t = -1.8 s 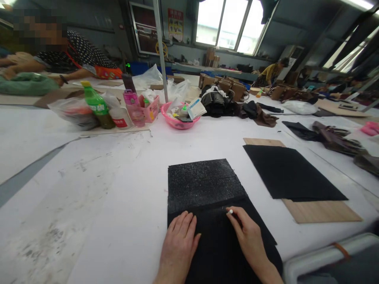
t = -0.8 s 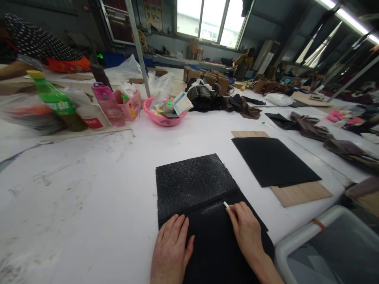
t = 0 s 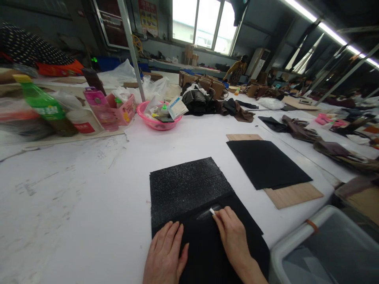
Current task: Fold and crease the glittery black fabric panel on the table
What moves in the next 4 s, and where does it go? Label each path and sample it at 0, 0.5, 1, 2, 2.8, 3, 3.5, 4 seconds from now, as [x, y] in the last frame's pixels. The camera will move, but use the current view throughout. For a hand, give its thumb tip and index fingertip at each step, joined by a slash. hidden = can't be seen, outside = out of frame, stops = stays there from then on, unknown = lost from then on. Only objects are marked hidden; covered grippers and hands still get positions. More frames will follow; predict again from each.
small white chalk stick: [212, 211] [221, 206] [221, 207] [204, 215] [202, 223] [199, 224] [158, 243] [172, 232]
left hand: [183, 241]/[183, 226] [182, 242]/[183, 226] [181, 242]/[183, 226] [180, 243]/[184, 228] [167, 253]/[162, 232] [163, 257]/[159, 236] [162, 258]/[158, 236] [165, 255]/[158, 234]
right hand: [217, 215]/[216, 222] [224, 210]/[223, 216] [223, 211]/[223, 217] [209, 218]/[210, 225] [211, 226]/[210, 229] [207, 227]/[206, 228] [173, 239]/[176, 249] [182, 231]/[182, 243]

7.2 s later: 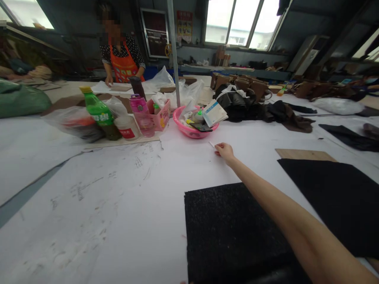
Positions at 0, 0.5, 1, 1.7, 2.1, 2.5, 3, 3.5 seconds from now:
small white chalk stick: [212, 145] [252, 157] hidden hidden hidden hidden hidden hidden
black fabric panel with chalked edge: [255, 273] [255, 273] [255, 273] [255, 273] [255, 273] [255, 273] outside outside
right hand: [214, 145]/[215, 147] outside outside outside/[307, 266] outside/[308, 261] outside/[316, 259] [302, 267]/[295, 258] outside

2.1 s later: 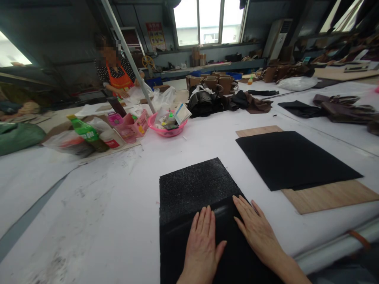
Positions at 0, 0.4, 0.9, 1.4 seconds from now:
black fabric panel with chalked edge: [219, 246] [219, 246] [216, 254] [220, 258]
left hand: [224, 239]/[214, 214] [176, 257]/[166, 235] [172, 253]/[169, 234] [191, 236]/[192, 221]
right hand: [238, 217]/[233, 199] [239, 215]/[238, 197] [235, 205]/[230, 201] [238, 211]/[235, 209]

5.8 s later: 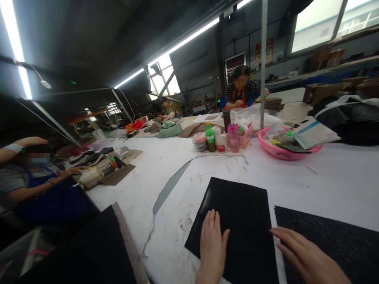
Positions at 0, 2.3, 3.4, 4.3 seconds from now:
glittery black fabric panel stack: [332, 252] outside outside outside
right hand: [268, 240]/[258, 228] [293, 214]/[285, 201] outside unknown

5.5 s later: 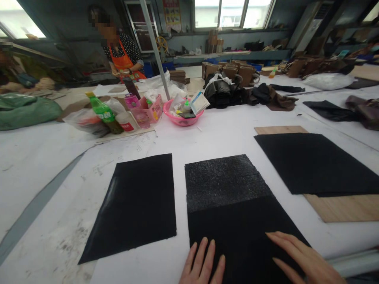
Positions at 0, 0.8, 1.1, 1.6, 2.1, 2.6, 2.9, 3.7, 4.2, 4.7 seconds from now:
glittery black fabric panel stack: [233, 211] [233, 206] [233, 205] [234, 205] [234, 204] [232, 202] stops
left hand: [220, 270]/[225, 258] [197, 218]/[205, 206] [199, 218]/[202, 214] [200, 217]/[197, 213] [200, 221]/[195, 212] [193, 218]/[190, 212] [192, 209]/[194, 211] [192, 211]/[197, 210] [191, 213]/[196, 209] [190, 214]/[195, 210]
right hand: [268, 252]/[259, 234] [216, 211]/[216, 214] [220, 209]/[217, 208] [276, 189]/[280, 183] [210, 210]/[207, 207] [211, 207]/[206, 207] [212, 206]/[205, 206] stops

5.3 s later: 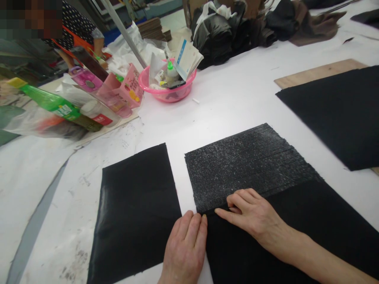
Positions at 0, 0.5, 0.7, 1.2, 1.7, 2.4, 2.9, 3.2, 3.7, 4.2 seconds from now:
left hand: [200, 232]/[206, 219] [199, 237]/[202, 222] [204, 231]/[204, 222] [202, 242]/[209, 220] [205, 236]/[210, 215] [207, 236]/[214, 214] [214, 233]/[219, 211] [215, 230]/[223, 209] [219, 228]/[227, 207] [219, 224]/[235, 203]
right hand: [229, 212]/[216, 211] [229, 212]/[214, 211] [227, 213]/[215, 213] [227, 214]/[215, 212] [227, 214]/[216, 212] [237, 208]/[228, 210] [239, 206]/[230, 208] [250, 204]/[240, 206] [250, 202]/[240, 205] [260, 198]/[250, 201]

